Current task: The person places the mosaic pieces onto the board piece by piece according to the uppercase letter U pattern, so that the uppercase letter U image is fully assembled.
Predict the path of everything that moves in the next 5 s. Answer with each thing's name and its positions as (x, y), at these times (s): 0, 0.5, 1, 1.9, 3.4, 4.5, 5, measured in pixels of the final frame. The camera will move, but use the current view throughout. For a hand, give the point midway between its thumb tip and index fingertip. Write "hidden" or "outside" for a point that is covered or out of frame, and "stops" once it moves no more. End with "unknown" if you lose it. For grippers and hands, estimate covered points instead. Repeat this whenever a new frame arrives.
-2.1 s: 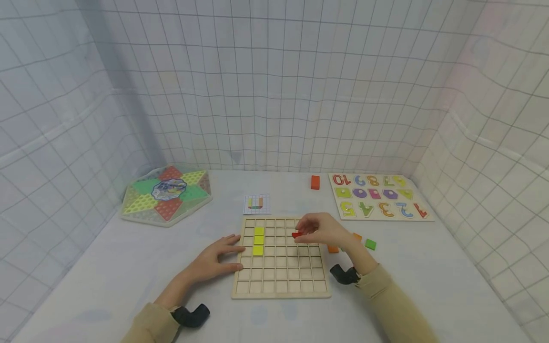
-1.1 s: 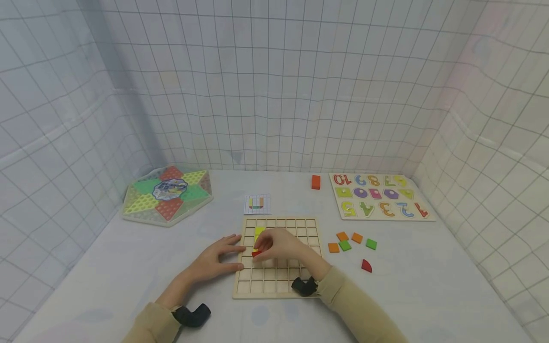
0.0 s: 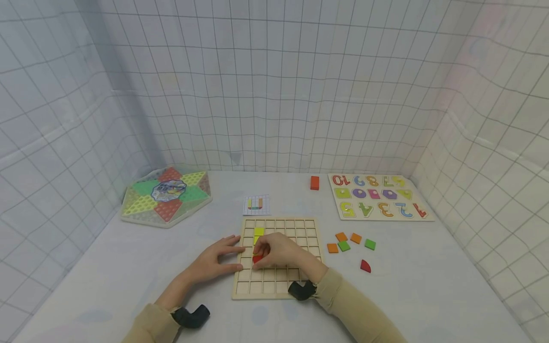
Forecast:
right hand: (245, 261) (248, 261) (271, 249) (331, 233) (337, 246) stops

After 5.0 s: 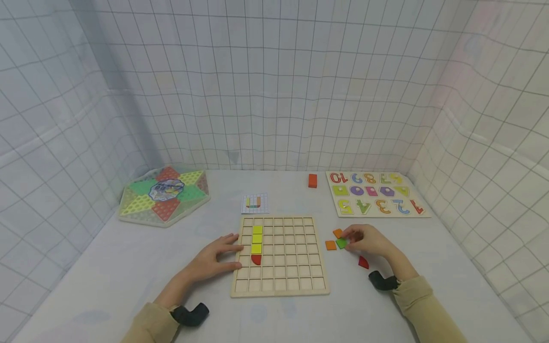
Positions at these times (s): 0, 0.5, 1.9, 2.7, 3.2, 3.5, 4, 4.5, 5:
green square tile: (341, 244) (342, 243) (281, 239) (267, 256) stops
right hand: (334, 242) (334, 243) (274, 239) (259, 255) stops

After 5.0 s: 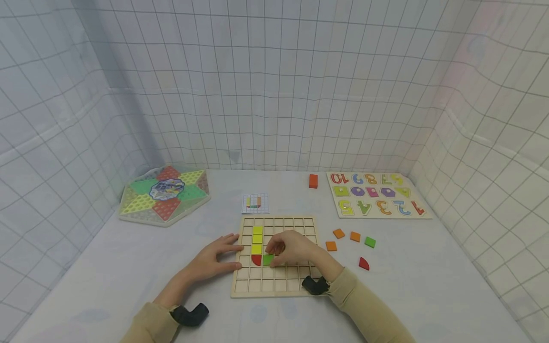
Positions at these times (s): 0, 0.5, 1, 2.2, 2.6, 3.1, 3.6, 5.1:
green square tile: (370, 242) (370, 242) (370, 242) (370, 242) (370, 242) (370, 242) (369, 241) (320, 233)
right hand: (259, 260) (275, 245) (316, 228) (359, 229) (362, 230) (361, 233) (359, 236) (310, 233)

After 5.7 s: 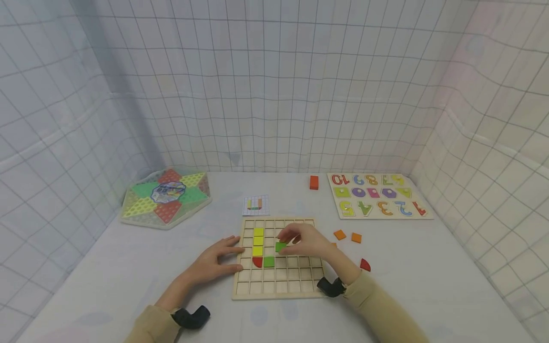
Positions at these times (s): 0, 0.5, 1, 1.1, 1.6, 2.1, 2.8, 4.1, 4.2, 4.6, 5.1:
green square tile: (280, 248) (280, 257) (281, 260) stops
right hand: (270, 246) (268, 257) (269, 259) (269, 259) (269, 260) (269, 261) (279, 255) (346, 250) (347, 251) (349, 254) (351, 258)

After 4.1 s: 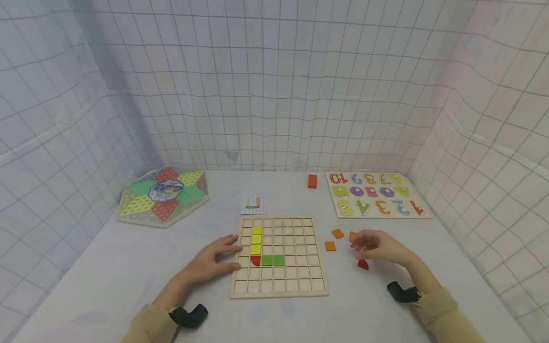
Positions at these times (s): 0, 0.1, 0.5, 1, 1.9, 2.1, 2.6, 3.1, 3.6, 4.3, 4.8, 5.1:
red quarter-circle tile: (363, 264) (363, 264) (363, 264) (363, 264) (362, 262) (362, 262) (360, 261) (329, 247) (295, 250) (290, 257) stops
right hand: (344, 249) (345, 250) (347, 253) (349, 257) (353, 262) (353, 262) (352, 262) (322, 244) (291, 245) (284, 252) (284, 256) (284, 258)

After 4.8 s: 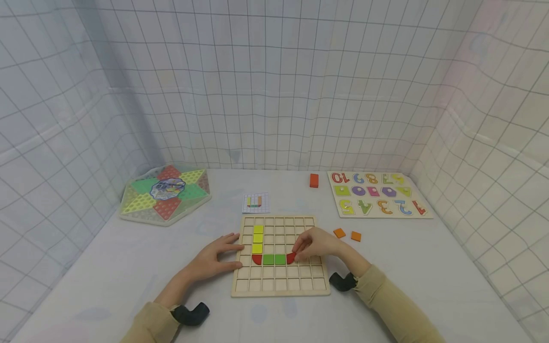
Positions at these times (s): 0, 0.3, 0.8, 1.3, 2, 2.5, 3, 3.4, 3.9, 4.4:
orange square tile: (332, 246) (332, 246) (332, 246) (332, 246) (332, 246) (331, 246) (332, 246) (331, 244) (316, 235) (293, 236)
right hand: (286, 255) (286, 257) (291, 249) (309, 236) (322, 240) (324, 244) (325, 244) (324, 244) (308, 235) (285, 236)

